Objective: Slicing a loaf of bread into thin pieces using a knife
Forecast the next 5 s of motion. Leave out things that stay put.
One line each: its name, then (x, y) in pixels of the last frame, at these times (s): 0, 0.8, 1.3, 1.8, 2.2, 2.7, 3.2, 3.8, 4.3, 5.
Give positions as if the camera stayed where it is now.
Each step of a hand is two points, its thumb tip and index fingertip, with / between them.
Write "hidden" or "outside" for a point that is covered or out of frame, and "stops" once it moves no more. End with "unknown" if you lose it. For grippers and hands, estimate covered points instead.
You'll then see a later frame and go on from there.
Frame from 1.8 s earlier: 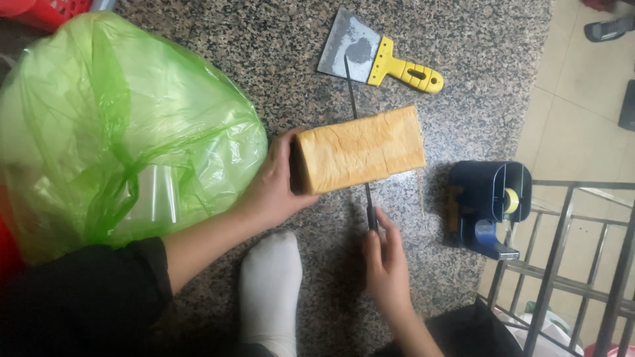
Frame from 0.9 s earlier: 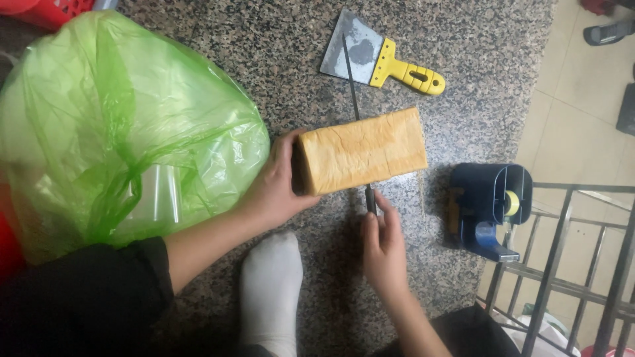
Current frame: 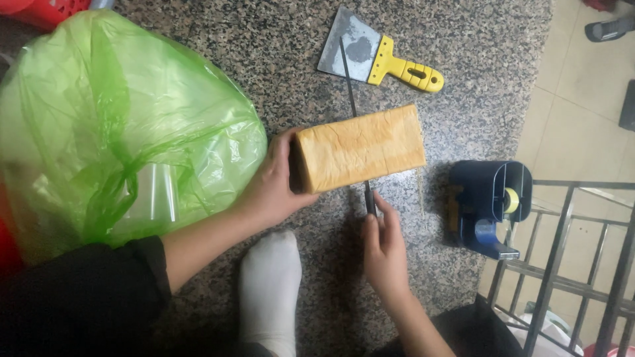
long knife with black handle: (367, 184) (370, 197) (369, 196) (368, 193) (367, 185) (373, 220) (366, 185) (370, 209) (367, 194) (367, 190)
right hand: (368, 221)/(375, 194) (373, 238)/(376, 212) (370, 239)/(376, 211) (371, 235)/(375, 206) (367, 224)/(374, 196) (375, 262)/(379, 234) (367, 226)/(373, 198) (371, 250)/(375, 224) (368, 237)/(372, 211) (367, 231)/(373, 204)

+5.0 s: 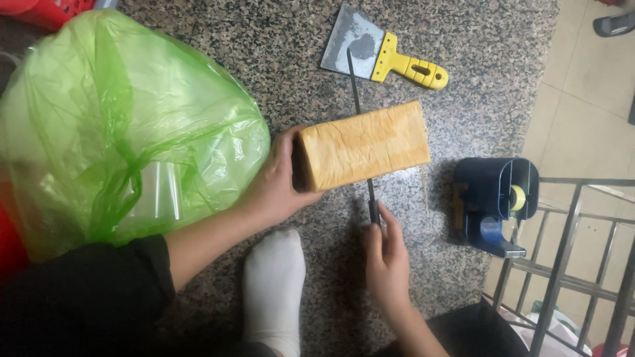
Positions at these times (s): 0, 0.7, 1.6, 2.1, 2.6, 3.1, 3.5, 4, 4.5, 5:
long knife with black handle: (371, 189) (377, 232) (374, 212) (371, 190) (373, 201) (372, 199) (370, 182) (377, 213) (370, 181) (376, 214)
right hand: (371, 231)/(377, 204) (378, 275)/(383, 249) (376, 256)/(381, 229) (372, 232)/(377, 207) (374, 245)/(379, 216) (373, 241)/(377, 215) (372, 222)/(378, 194) (378, 256)/(384, 228) (371, 218)/(377, 190) (377, 257)/(379, 230)

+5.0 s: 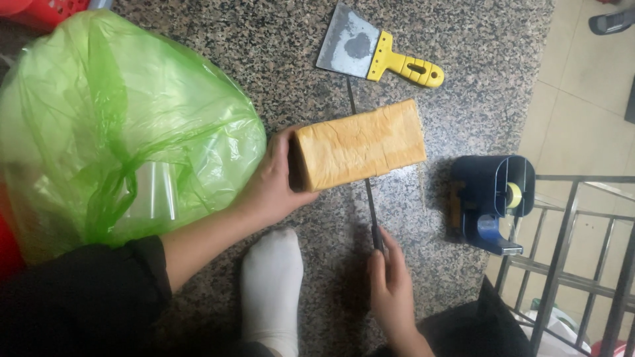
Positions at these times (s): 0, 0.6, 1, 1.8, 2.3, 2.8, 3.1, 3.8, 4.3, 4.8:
long knife with black handle: (374, 214) (367, 180) (372, 217) (369, 182) (375, 219) (368, 181) (373, 211) (368, 181) (376, 217) (369, 180)
right hand: (375, 257)/(378, 229) (372, 213)/(373, 190) (373, 259)/(377, 233) (370, 220)/(375, 194) (377, 262)/(383, 235) (370, 214)/(372, 190) (375, 253)/(379, 227) (369, 216)/(373, 189) (378, 259)/(382, 232) (372, 212)/(374, 189)

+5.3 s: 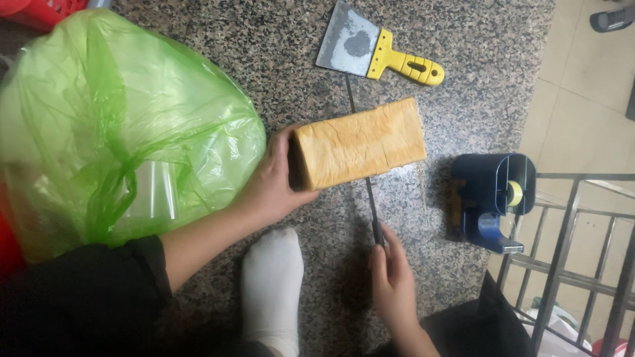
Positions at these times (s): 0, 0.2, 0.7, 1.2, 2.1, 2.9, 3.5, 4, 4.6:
long knife with black handle: (374, 210) (376, 219) (369, 180) (377, 229) (373, 200) (370, 179) (379, 230) (368, 178) (379, 228)
right hand: (376, 253)/(382, 227) (379, 260)/(383, 232) (371, 214)/(375, 190) (380, 271)/(383, 245) (374, 242)/(378, 214) (372, 215)/(376, 189) (382, 272)/(385, 245) (369, 209)/(373, 186) (382, 270)/(385, 245)

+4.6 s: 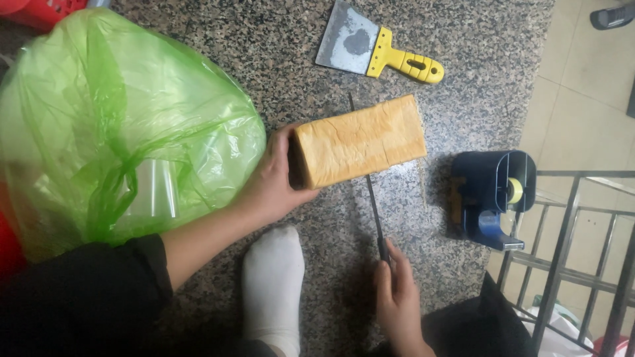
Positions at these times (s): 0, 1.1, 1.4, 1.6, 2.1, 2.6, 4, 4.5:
long knife with black handle: (379, 227) (381, 231) (373, 190) (370, 178) (379, 228) (369, 177) (373, 199) (374, 197)
right hand: (382, 269)/(385, 244) (384, 273)/(387, 249) (376, 229)/(379, 203) (371, 207)/(375, 183) (382, 272)/(386, 246) (370, 208)/(374, 182) (375, 240)/(379, 213) (376, 238)/(379, 213)

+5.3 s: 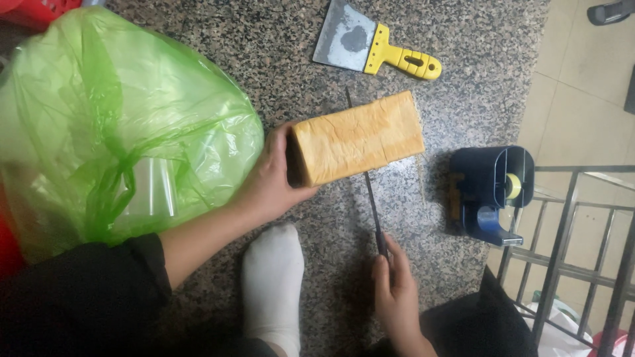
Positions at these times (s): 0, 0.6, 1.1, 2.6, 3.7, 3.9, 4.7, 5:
long knife with black handle: (377, 222) (366, 177) (376, 231) (369, 194) (372, 197) (366, 176) (375, 212) (367, 176)
right hand: (381, 262)/(385, 238) (368, 210)/(373, 185) (379, 273)/(384, 247) (372, 235)/(376, 209) (374, 235)/(376, 208) (369, 208)/(372, 184) (376, 250)/(380, 224) (369, 207)/(373, 183)

